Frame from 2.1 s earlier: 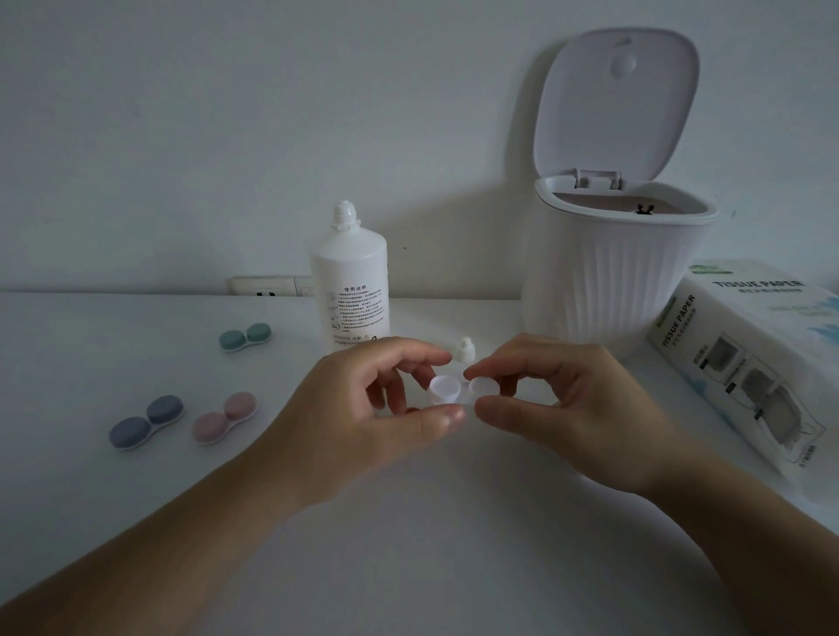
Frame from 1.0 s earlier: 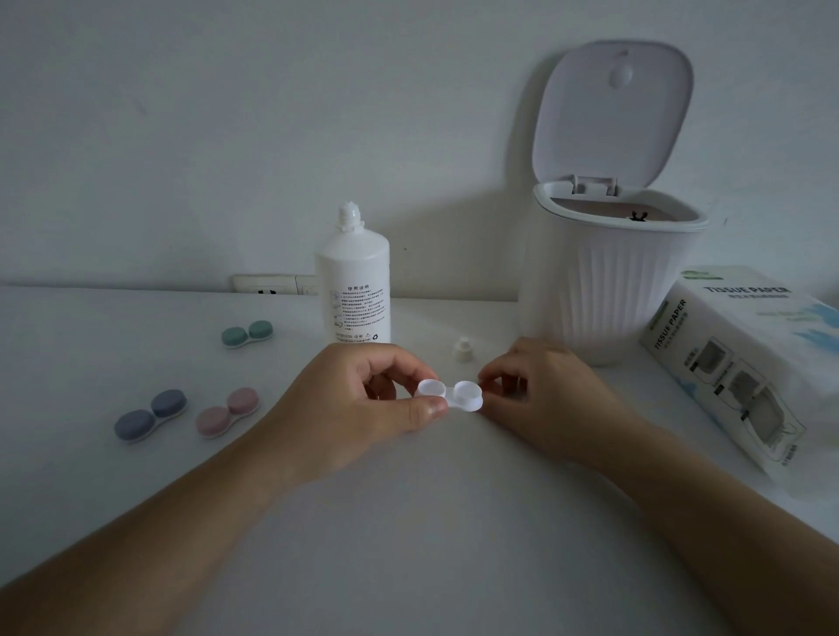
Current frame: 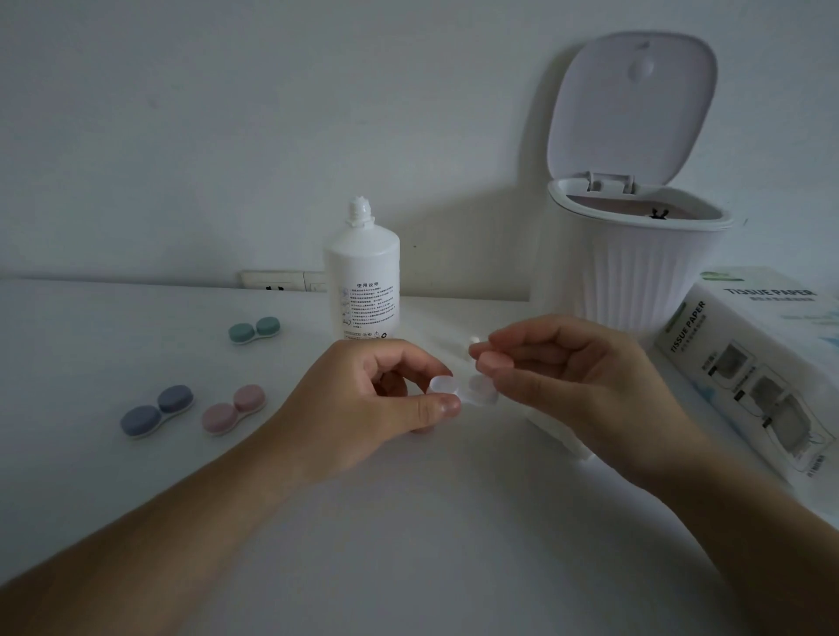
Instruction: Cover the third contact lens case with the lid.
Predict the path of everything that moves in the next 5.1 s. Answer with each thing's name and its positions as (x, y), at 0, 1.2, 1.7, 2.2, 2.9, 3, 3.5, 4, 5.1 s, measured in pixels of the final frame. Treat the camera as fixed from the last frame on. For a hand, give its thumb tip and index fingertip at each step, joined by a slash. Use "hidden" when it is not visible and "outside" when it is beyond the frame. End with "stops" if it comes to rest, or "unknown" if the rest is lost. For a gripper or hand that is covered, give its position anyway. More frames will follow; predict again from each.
coral pink lens case lid: (494, 363) (484, 381) (484, 383) (483, 383) (489, 387) (488, 386) (485, 384) (486, 385) (498, 386)
left hand: (459, 402)/(453, 382) (459, 390)/(449, 373) (463, 388)/(452, 370) (461, 387)/(453, 369) (465, 390)/(455, 369) (467, 387)/(456, 369) (461, 388)/(451, 368) (468, 389)/(455, 368) (439, 425)/(445, 378)
right hand: (504, 383)/(494, 350) (483, 392)/(470, 365) (497, 390)/(470, 351) (482, 403)/(467, 360) (473, 415)/(485, 361) (473, 406)/(470, 343) (487, 402)/(467, 354) (484, 404)/(468, 376) (492, 404)/(481, 380)

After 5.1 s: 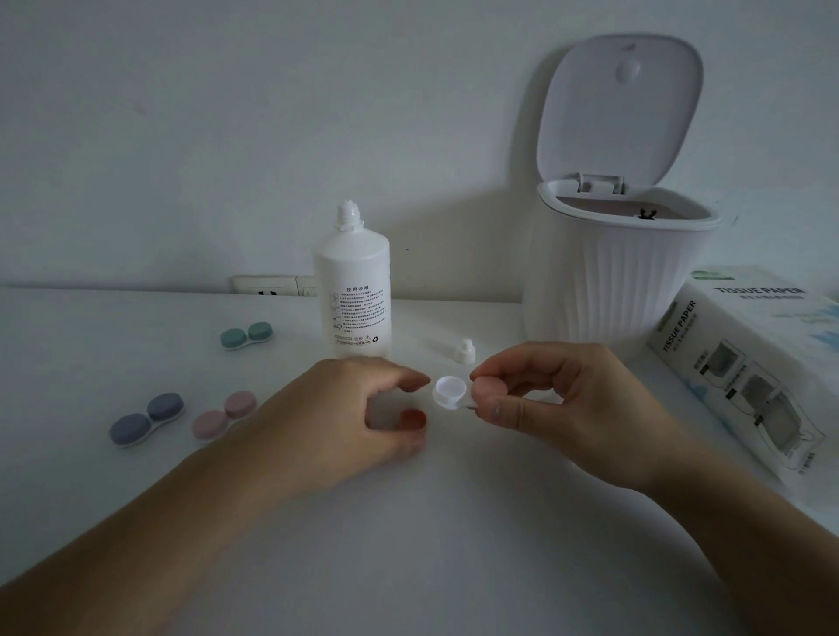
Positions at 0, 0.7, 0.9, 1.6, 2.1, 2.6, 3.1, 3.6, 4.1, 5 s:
coral pink lens case lid: (413, 420) (410, 359) (425, 367) (447, 384) (443, 387) (444, 386) (443, 391) stops
left hand: (431, 429)/(437, 382) (428, 367)/(416, 355) (437, 388)/(419, 363) (454, 403)/(451, 374) (456, 411)/(457, 365) (456, 411)/(464, 360) (455, 424)/(465, 371) (455, 421)/(460, 360) (458, 427)/(452, 362) (452, 414)/(436, 397)

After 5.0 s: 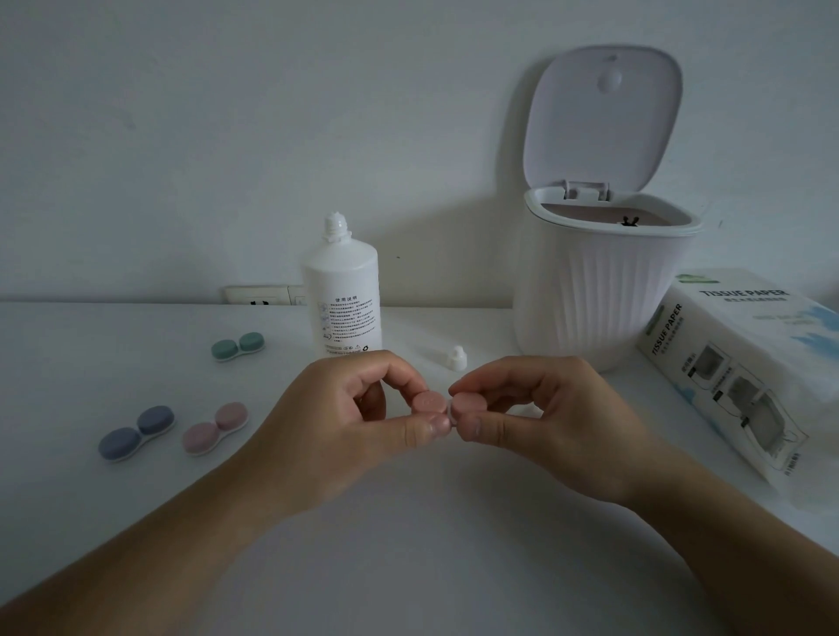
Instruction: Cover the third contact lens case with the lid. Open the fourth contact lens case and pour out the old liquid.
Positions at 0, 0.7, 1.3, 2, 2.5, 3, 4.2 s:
white contact lens case base: (448, 412) (444, 422) (442, 416) (270, 448) (272, 447) (272, 447) hidden
coral pink lens case lid: (468, 405) (464, 414) (460, 409) (283, 433) (286, 431) (286, 431) hidden
coral pink lens case lid: (427, 404) (425, 413) (420, 414) (241, 454) stops
white contact lens case base: (239, 351) (239, 351) (239, 351) (239, 351) (239, 351) (241, 349) (452, 422)
green lens case lid: (250, 341) (250, 341) (250, 341) (250, 341) (250, 341) (252, 342) (468, 418)
green lens case lid: (224, 349) (224, 349) (224, 349) (224, 349) (226, 346) (227, 343) (434, 410)
left hand: (440, 423)/(425, 405) (437, 436)/(433, 407) (429, 436)/(433, 412) (261, 469)/(253, 447) (253, 364)/(248, 360) (245, 348)/(236, 355) (448, 437)/(446, 394)
right hand: (460, 426)/(448, 397) (457, 437)/(445, 401) (449, 438)/(442, 406) (470, 430)/(464, 413) (467, 432)/(461, 417) (466, 426)/(460, 413) (466, 447)/(463, 417)

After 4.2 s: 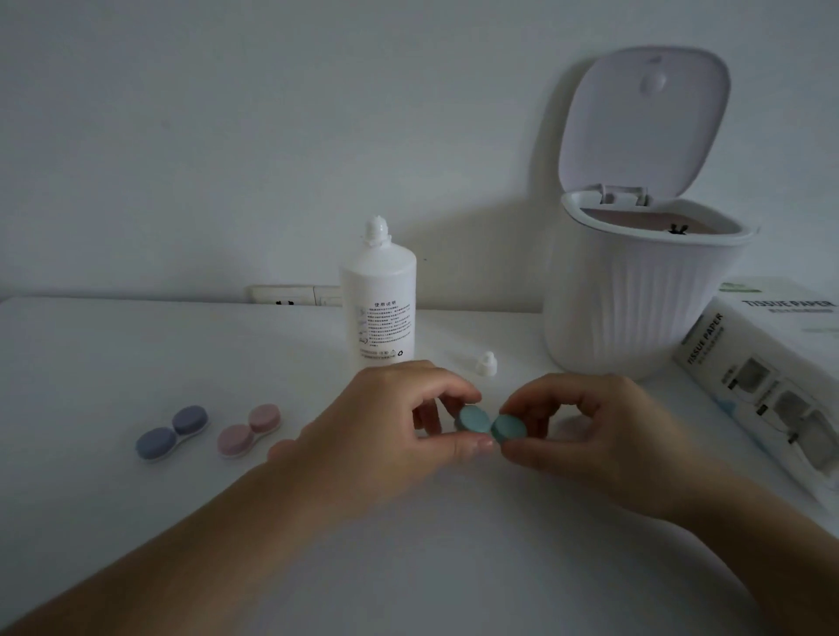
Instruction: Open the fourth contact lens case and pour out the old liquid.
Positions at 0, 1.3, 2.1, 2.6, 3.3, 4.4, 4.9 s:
green lens case lid: (509, 428) (517, 428) (517, 432) (519, 431) (528, 415) (540, 422) hidden
left hand: (487, 446)/(484, 402) (496, 449)/(488, 419) (498, 449)/(492, 419) (500, 451)/(494, 419) (492, 446)/(484, 415) (496, 439)/(501, 397) (515, 434)/(489, 406)
right hand: (506, 456)/(503, 426) (506, 453)/(504, 412) (510, 447)/(490, 404) (508, 447)/(493, 422) (518, 436)/(525, 412) (517, 441)/(491, 410) (516, 441)/(492, 414)

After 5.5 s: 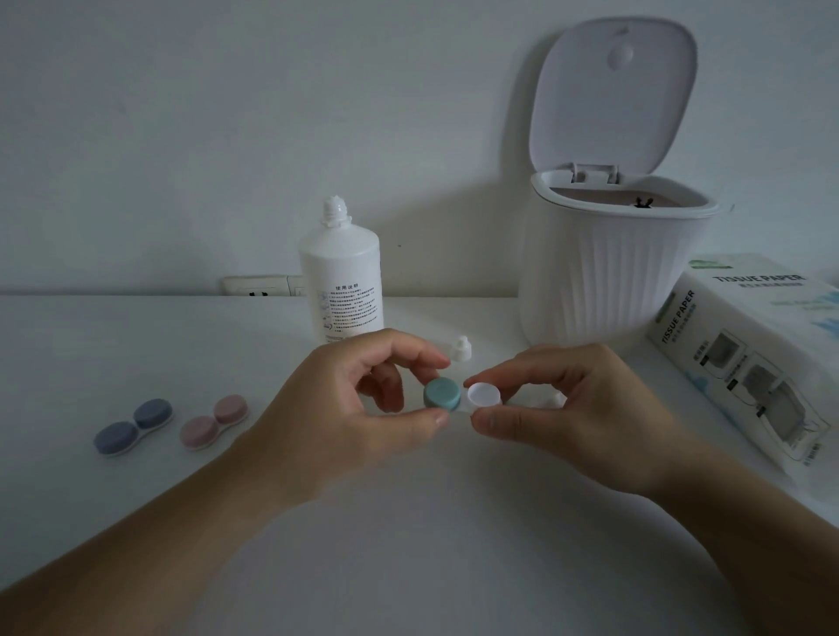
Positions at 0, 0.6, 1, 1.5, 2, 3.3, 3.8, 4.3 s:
white contact lens case base: (464, 400) (462, 405) (459, 405) (459, 407) (461, 404) (468, 399) (467, 400) (452, 386)
green lens case lid: (442, 393) (440, 399) (436, 396) (437, 399) (422, 347) hidden hidden (422, 428)
left hand: (440, 419)/(448, 362) (447, 432)/(464, 358) (463, 415)/(474, 374) (443, 424)/(451, 388) (416, 363)/(443, 326) (456, 424)/(458, 385) (461, 422)/(457, 386) (444, 398)/(441, 381)
right hand: (479, 420)/(457, 393) (478, 424)/(454, 393) (475, 424)/(453, 398) (477, 432)/(457, 398) (475, 426)/(460, 394) (488, 419)/(469, 393) (492, 422)/(468, 386) (570, 421)/(571, 378)

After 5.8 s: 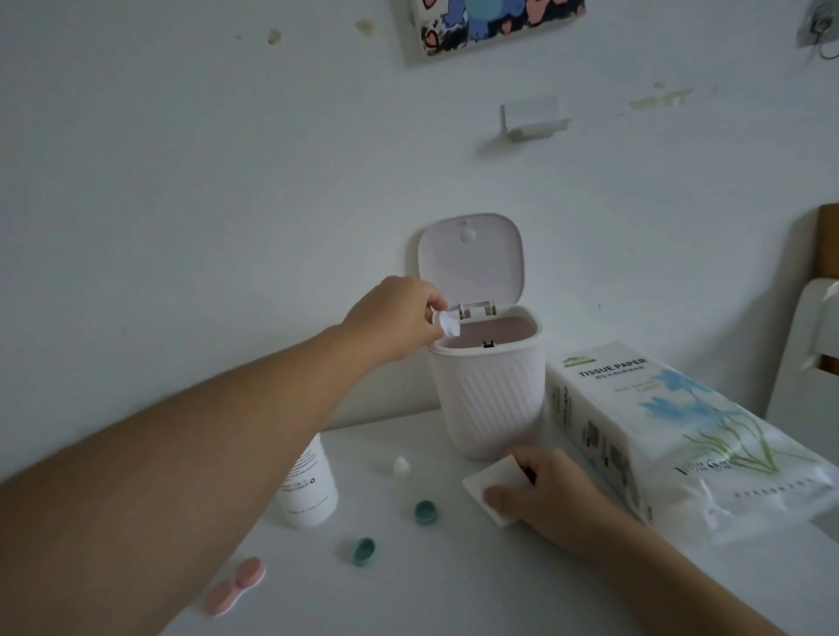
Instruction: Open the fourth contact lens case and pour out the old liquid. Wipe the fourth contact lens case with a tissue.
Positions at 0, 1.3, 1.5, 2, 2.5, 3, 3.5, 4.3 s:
white contact lens case base: (446, 321) (466, 314) (458, 327) (434, 365) (404, 413) (420, 510) (419, 512) (409, 509)
folded white tissue: (498, 489) (499, 490) (499, 490) (499, 489) (485, 471) (394, 489) (395, 507) (404, 502)
left hand: (443, 327)/(445, 315) (432, 304)/(453, 314) (430, 306)/(446, 316) (428, 303)/(441, 311) (401, 425)/(395, 417) (411, 533)/(414, 500) (415, 533)/(421, 498) (411, 530)/(414, 489)
right hand: (485, 494)/(500, 494) (483, 491)/(505, 497) (485, 492)/(504, 496) (483, 492)/(501, 496) (477, 469)/(492, 473) (455, 495)/(461, 493) (457, 516)/(454, 517) (432, 505)/(455, 490)

